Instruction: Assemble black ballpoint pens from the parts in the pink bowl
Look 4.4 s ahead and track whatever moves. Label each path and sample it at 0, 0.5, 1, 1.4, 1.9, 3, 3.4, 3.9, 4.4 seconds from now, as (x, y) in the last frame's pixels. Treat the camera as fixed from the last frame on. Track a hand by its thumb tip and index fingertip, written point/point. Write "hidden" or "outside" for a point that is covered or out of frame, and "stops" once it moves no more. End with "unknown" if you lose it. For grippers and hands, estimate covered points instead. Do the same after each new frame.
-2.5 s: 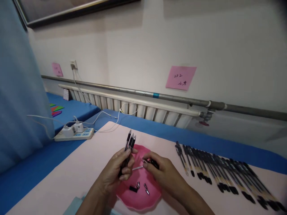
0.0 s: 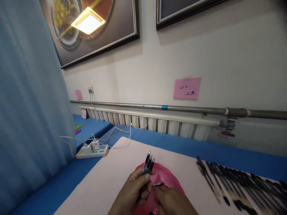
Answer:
black ballpoint pen: (149, 171) (153, 180) (155, 180) (154, 189) (157, 196) (160, 191) (159, 195) (141, 174) (140, 174)
black ballpoint pen: (147, 169) (150, 176) (152, 178) (152, 187) (154, 192) (153, 186) (155, 191) (139, 174) (139, 174)
black ballpoint pen: (144, 167) (147, 172) (149, 173) (150, 183) (152, 188) (150, 183) (151, 186) (136, 172) (135, 172)
left hand: (149, 173)/(153, 172) (152, 173)/(156, 180) (155, 178)/(159, 178) (151, 173)/(163, 196) (158, 187)/(165, 186) (156, 188)/(161, 181) (158, 189)/(162, 187) (144, 175)/(144, 170) (143, 172)/(143, 169)
right hand: (161, 204)/(156, 202) (172, 166)/(168, 166) (164, 173)/(161, 171) (163, 171)/(165, 177) (163, 170)/(164, 175) (165, 168)/(167, 173) (163, 169)/(164, 173) (173, 187)/(170, 190) (178, 206)/(172, 214)

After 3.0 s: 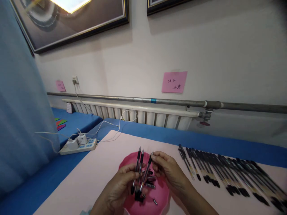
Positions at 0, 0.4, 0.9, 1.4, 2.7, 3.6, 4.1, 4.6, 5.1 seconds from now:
black ballpoint pen: (145, 176) (145, 179) (126, 163) (124, 163) (132, 166) (143, 173) (142, 171) (170, 155) (181, 169)
black ballpoint pen: (139, 173) (141, 177) (126, 163) (126, 163) (129, 167) (141, 174) (137, 172) (131, 168) (129, 168)
black ballpoint pen: (136, 170) (137, 172) (123, 161) (123, 162) (126, 164) (138, 172) (135, 169) (128, 166) (127, 166)
clear and black pen cap: (150, 185) (150, 185) (150, 185) (147, 184) (145, 175) (154, 151) (147, 156) (171, 141) (178, 159)
left hand: (142, 174)/(147, 167) (144, 174)/(147, 172) (131, 163)/(131, 159) (131, 160)/(131, 158) (135, 164)/(135, 163) (145, 174)/(147, 178) (143, 170)/(143, 172) (137, 162)/(137, 162) (136, 160)/(136, 160)
right hand: (151, 155)/(153, 160) (149, 156)/(150, 160) (156, 171)/(154, 174) (161, 186)/(155, 194) (150, 179)/(142, 176) (155, 152)/(157, 145) (150, 158)/(149, 150) (169, 144)/(167, 140) (158, 166)/(155, 173)

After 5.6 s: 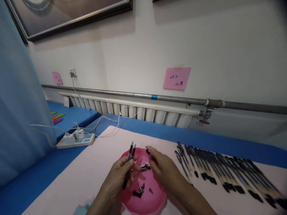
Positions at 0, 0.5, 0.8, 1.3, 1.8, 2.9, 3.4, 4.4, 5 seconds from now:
black ballpoint pen: (130, 165) (144, 168) (142, 168) (151, 157) (173, 176) hidden (175, 166) stops
black ballpoint pen: (128, 163) (140, 167) (137, 164) (132, 162) (126, 161) (135, 165) (138, 170) (141, 165) (180, 174)
clear and black pen cap: (148, 153) (155, 147) (150, 151) (159, 144) (164, 157) hidden hidden (168, 151) (168, 151)
clear and black pen cap: (145, 168) (145, 168) (145, 168) (145, 168) (145, 168) (151, 152) (157, 151) (148, 149) (170, 158)
left hand: (136, 158)/(136, 159) (147, 169)/(147, 171) (143, 162)/(144, 168) (138, 158)/(140, 163) (131, 155)/(133, 159) (138, 159)/(142, 165) (141, 163)/(146, 170) (142, 163)/(145, 170) (137, 159)/(141, 162)
right hand: (151, 160)/(143, 151) (154, 148)/(156, 140) (149, 152)/(150, 144) (157, 147)/(161, 137) (166, 160)/(161, 150) (156, 147)/(153, 148) (162, 147)/(159, 148) (146, 155)/(143, 158) (177, 164)/(175, 168)

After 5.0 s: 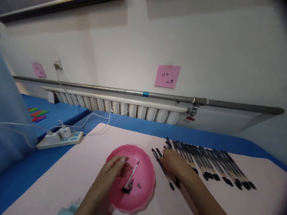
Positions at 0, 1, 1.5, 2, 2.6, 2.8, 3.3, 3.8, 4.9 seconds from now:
black ballpoint pen: (167, 167) (165, 161) stops
pink bowl: (130, 178) (130, 178) (130, 178) (130, 178) (121, 175) (120, 179) (123, 181) stops
white pen refill: (132, 176) (132, 176) (132, 176) (132, 176) (132, 176) (132, 176) (132, 176) (120, 182) (136, 198)
black rubber pen grip: (126, 191) (126, 191) (126, 191) (124, 194) (122, 199) (122, 207) (122, 185) (117, 181) hidden
left hand: (125, 156)/(130, 158) (125, 156)/(129, 160) (121, 153)/(126, 157) (128, 179)/(129, 181) (122, 194)/(125, 189) (123, 199)/(127, 197) (121, 186)/(120, 187) (119, 177)/(116, 181) outside/(158, 209)
right hand: (164, 158)/(162, 162) (166, 153)/(163, 153) (172, 167)/(174, 174) (173, 203)/(173, 212) (176, 204)/(175, 214) (177, 206)/outside (175, 203)/(175, 214) (173, 203)/(173, 212) (188, 184)/(184, 188)

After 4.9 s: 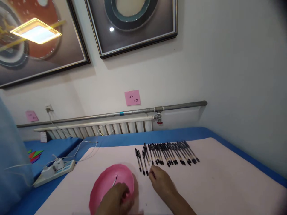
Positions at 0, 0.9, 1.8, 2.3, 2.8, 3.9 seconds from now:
pink bowl: (112, 190) (112, 190) (116, 186) (118, 183) stops
left hand: (129, 196)/(129, 195) (118, 164)/(122, 164) unknown
right hand: (153, 172)/(151, 177) (151, 164)/(149, 168) unknown

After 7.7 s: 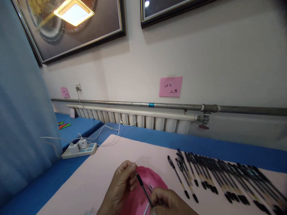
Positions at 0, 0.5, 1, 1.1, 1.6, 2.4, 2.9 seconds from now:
black ballpoint pen: (149, 189) (151, 189) (147, 197) (148, 198) (161, 203) (170, 183) (166, 178)
black ink refill: hidden (144, 170) (137, 179) (133, 175) (136, 174) (136, 193) (135, 214)
silver pen tip: (135, 170) (135, 182) (136, 198) (136, 198) (136, 198) hidden hidden
left hand: (135, 162)/(132, 170) (146, 173)/(146, 178) (130, 159)/(130, 163) (126, 158)/(126, 161) (124, 156)/(125, 162) (141, 166)/(141, 174) (147, 173)/(147, 167)

